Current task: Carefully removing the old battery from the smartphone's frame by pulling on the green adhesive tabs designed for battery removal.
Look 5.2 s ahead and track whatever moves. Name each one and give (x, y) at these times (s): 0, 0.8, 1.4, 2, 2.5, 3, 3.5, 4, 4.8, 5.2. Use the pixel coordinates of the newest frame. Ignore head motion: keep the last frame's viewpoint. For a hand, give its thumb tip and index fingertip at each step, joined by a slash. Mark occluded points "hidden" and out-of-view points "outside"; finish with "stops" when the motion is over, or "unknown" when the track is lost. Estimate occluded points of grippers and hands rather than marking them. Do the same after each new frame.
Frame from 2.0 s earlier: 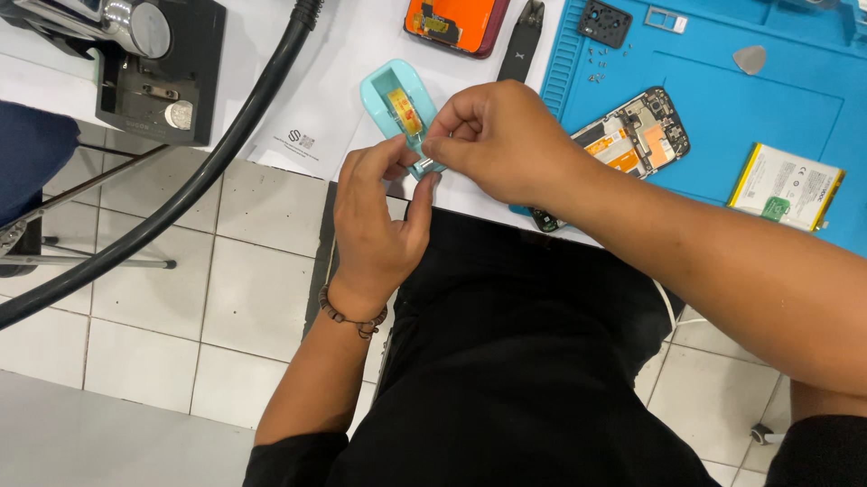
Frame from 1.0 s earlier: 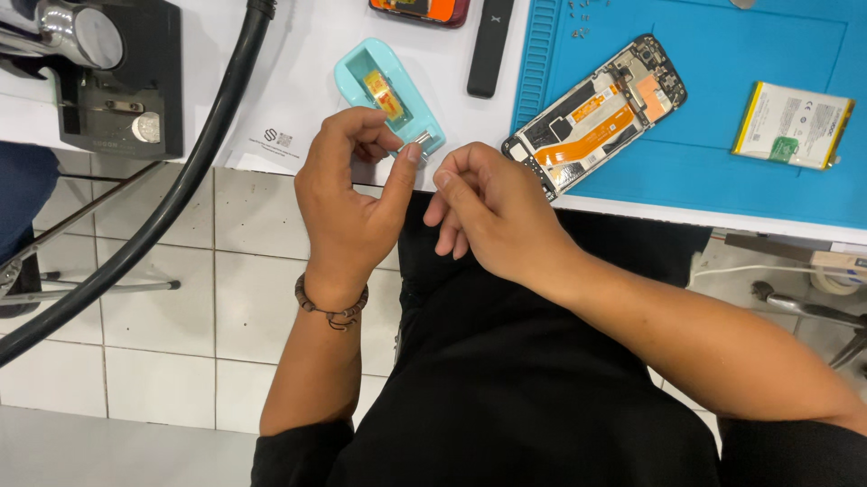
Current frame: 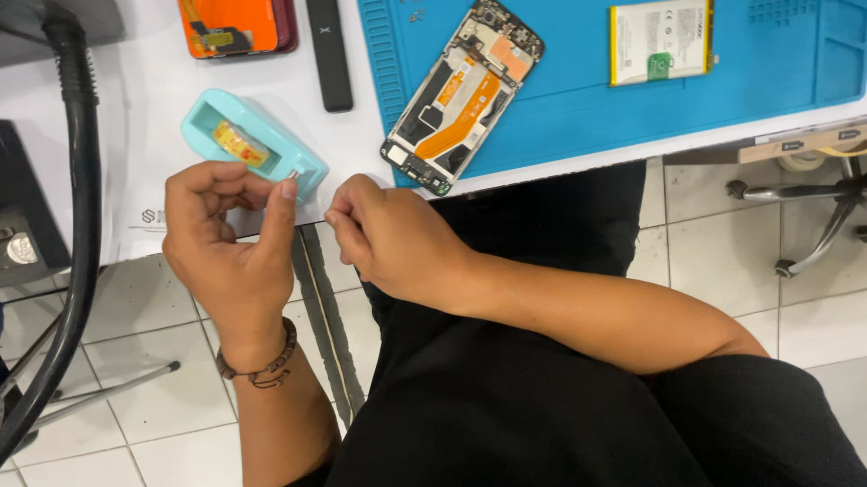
strip of clear adhesive tape: (314, 204) (502, 239) (674, 140) (708, 107) (671, 78) (662, 77) (658, 76) stops
left hand: (289, 177)/(239, 172) (366, 233)/(343, 211) (691, 124)/(664, 135) (702, 99)/(683, 111) (663, 74)/(656, 80) (649, 75)/(644, 78) (641, 71)/(643, 74) (638, 70)/(630, 80) (634, 70)/(634, 73) (615, 84)/(659, 29)
right hand: (336, 215)/(342, 222) (533, 244)/(535, 252) (675, 160)/(680, 160) (704, 127)/(709, 111) (677, 82)/(698, 90) (666, 77)/(689, 87) (665, 77)/(682, 84) (677, 70)/(686, 73) (664, 75)/(680, 75) (671, 80)/(693, 40)

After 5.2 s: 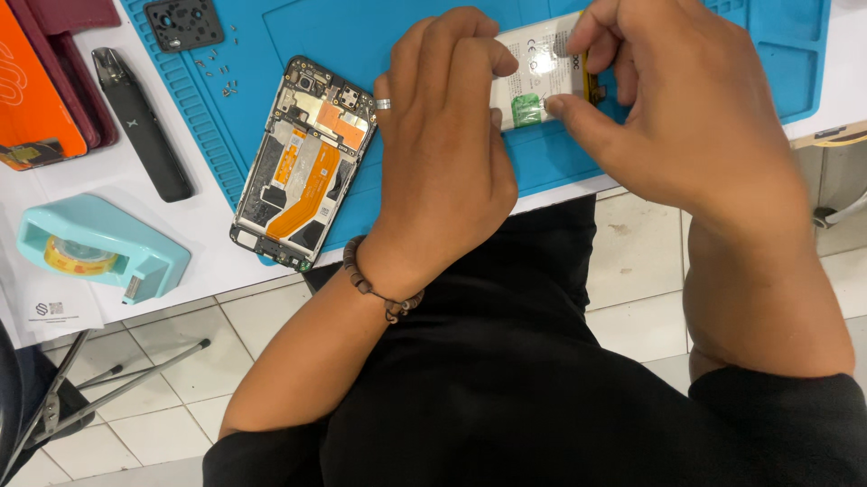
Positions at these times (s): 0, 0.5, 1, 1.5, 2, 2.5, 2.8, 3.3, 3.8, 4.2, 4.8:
white and yellow phone battery with green tab: (534, 70) (534, 70) (534, 70) (517, 81) outside outside stops
black smartphone frame: (305, 164) (305, 164) (305, 164) (305, 164) (315, 156) (329, 152) (358, 133) (323, 117) (334, 119) (280, 120) (300, 117)
left hand: (474, 136)/(502, 77) (528, 171)/(528, 102) (526, 172)/(500, 116) (473, 262)/(468, 194) (335, 218)/(247, 164) (345, 209)/(221, 163) (357, 232)/(215, 151) (256, 192)/(302, 102) (263, 189)/(303, 103) (218, 191)/(267, 94) (247, 193)/(216, 100)
right hand: (564, 107)/(581, 58) (583, 111)/(553, 91) (582, 128)/(560, 105) (526, 138)/(533, 42) (539, 26)/outside (389, 203)/(385, 116) (375, 147)/(360, 115) (347, 130)/(363, 69) (256, 128)/(278, 121) (332, 219)/(335, 211) (321, 173)/(293, 135)

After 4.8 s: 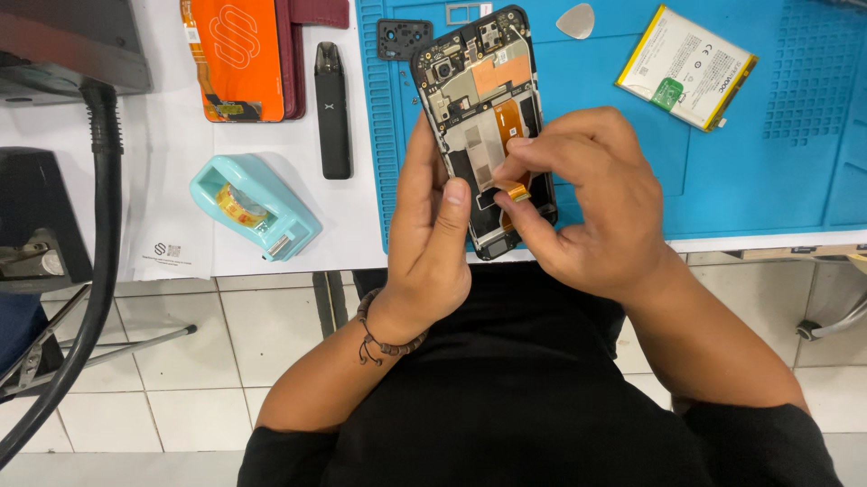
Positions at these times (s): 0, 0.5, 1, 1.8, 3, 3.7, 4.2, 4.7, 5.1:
black smartphone frame: (488, 133) (492, 122) (496, 127) (492, 125) (491, 122) (485, 128) (498, 122) (495, 123) (516, 103)
left hand: (457, 183)/(435, 104) (480, 196)/(486, 183) (480, 196)/(486, 183) (492, 184)/(486, 182) (484, 171)/(478, 169) (469, 171)/(468, 162) (475, 172)/(481, 160) (479, 183)/(483, 164) (515, 185)/(524, 176)
right hand: (498, 181)/(515, 145) (506, 183)/(518, 170) (513, 174)/(519, 179) (513, 176)/(524, 195) (511, 214)/(518, 213) (629, 209)/(658, 227) outside outside (514, 201)/(541, 171)

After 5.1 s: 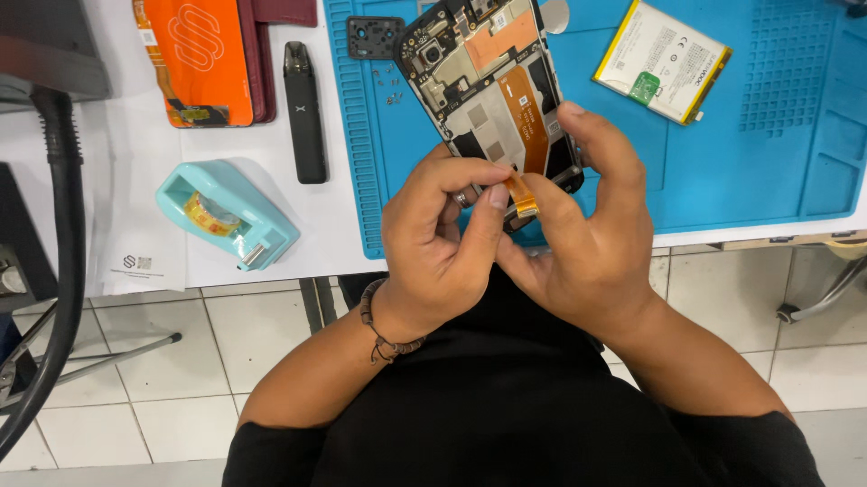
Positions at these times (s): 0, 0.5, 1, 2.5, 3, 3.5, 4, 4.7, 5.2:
black smartphone frame: (494, 101) (492, 121) (496, 124) (483, 129) (494, 129) (481, 129) (490, 130) (515, 117) (515, 164)
phone display panel with orange flex cable: hidden hidden hidden hidden hidden hidden (457, 141) (434, 143) (493, 163)
left hand: (495, 187)/(503, 177) (518, 201)/(458, 82) (527, 216)/(466, 84) (517, 227)/(454, 87) (523, 238)/(449, 77) (520, 237)/(434, 75) (488, 215)/(430, 82) (439, 186)/(403, 129) (478, 234)/(494, 114)
right hand: (496, 202)/(521, 171) (518, 234)/(528, 185) (516, 244)/(525, 204) (509, 261)/(511, 205) (520, 256)/(524, 201) (520, 261)/(516, 204) (520, 265)/(529, 187) (545, 242)/(603, 96) (607, 186)/(510, 174)

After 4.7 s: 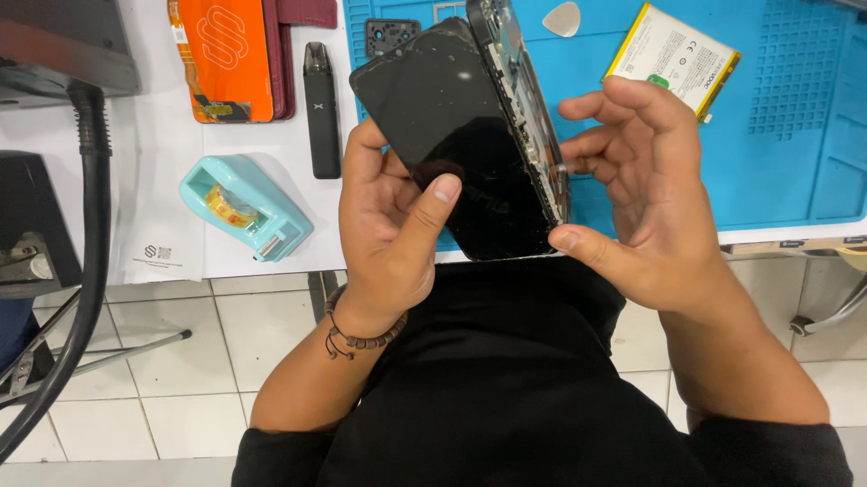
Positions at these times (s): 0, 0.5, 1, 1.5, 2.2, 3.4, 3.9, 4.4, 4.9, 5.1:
black smartphone frame: (526, 115) (525, 160) (545, 183) (527, 170) (543, 186) (556, 195) (549, 204) (547, 213) stops
phone display panel with orange flex cable: (447, 139) (504, 157) (570, 125) (507, 89) (500, 100) (512, 111) (487, 133) (479, 155) stops
left hand: (450, 181)/(417, 126) (488, 223)/(506, 107) (501, 104)/(458, 126) (473, 74)/(451, 99) (423, 73)/(453, 80) (515, 161)/(530, 156) (474, 156)/(507, 73) (468, 147)/(454, 41) (458, 149)/(441, 55) (459, 149)/(441, 58)
right hand: (553, 238)/(611, 95) (613, 182)/(519, 172) (653, 108)/(532, 126) (593, 179)/(565, 153) (608, 196)/(575, 149) (599, 198)/(572, 179) (602, 191)/(576, 179) stops

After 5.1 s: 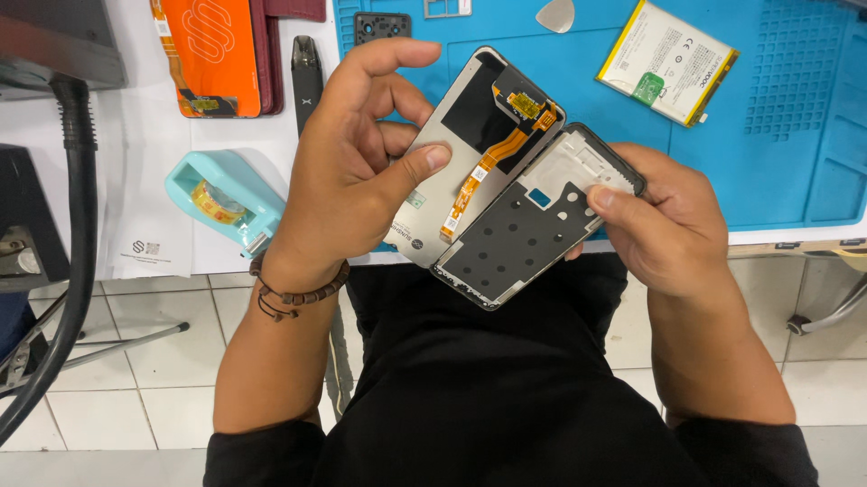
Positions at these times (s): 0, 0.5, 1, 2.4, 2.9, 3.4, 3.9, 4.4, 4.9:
black smartphone frame: (538, 216) (539, 218) (605, 194) (553, 183) (553, 183) (553, 183) (543, 183) (519, 171) (514, 168)
phone display panel with orange flex cable: (467, 157) (469, 157) (372, 104) (560, 30) outside outside stops
left hand: (447, 149)/(429, 55) (446, 145)/(423, 54) (329, 85)/outside (319, 100)/outside (376, 235)/(393, 218) (382, 234)/(391, 222) (496, 239)/(481, 166) (401, 270)/(411, 256) (328, 289)/(330, 293)
right hand: (596, 196)/(572, 178) (598, 203)/(576, 194) (685, 180)/(667, 163) (566, 112)/outside unknown

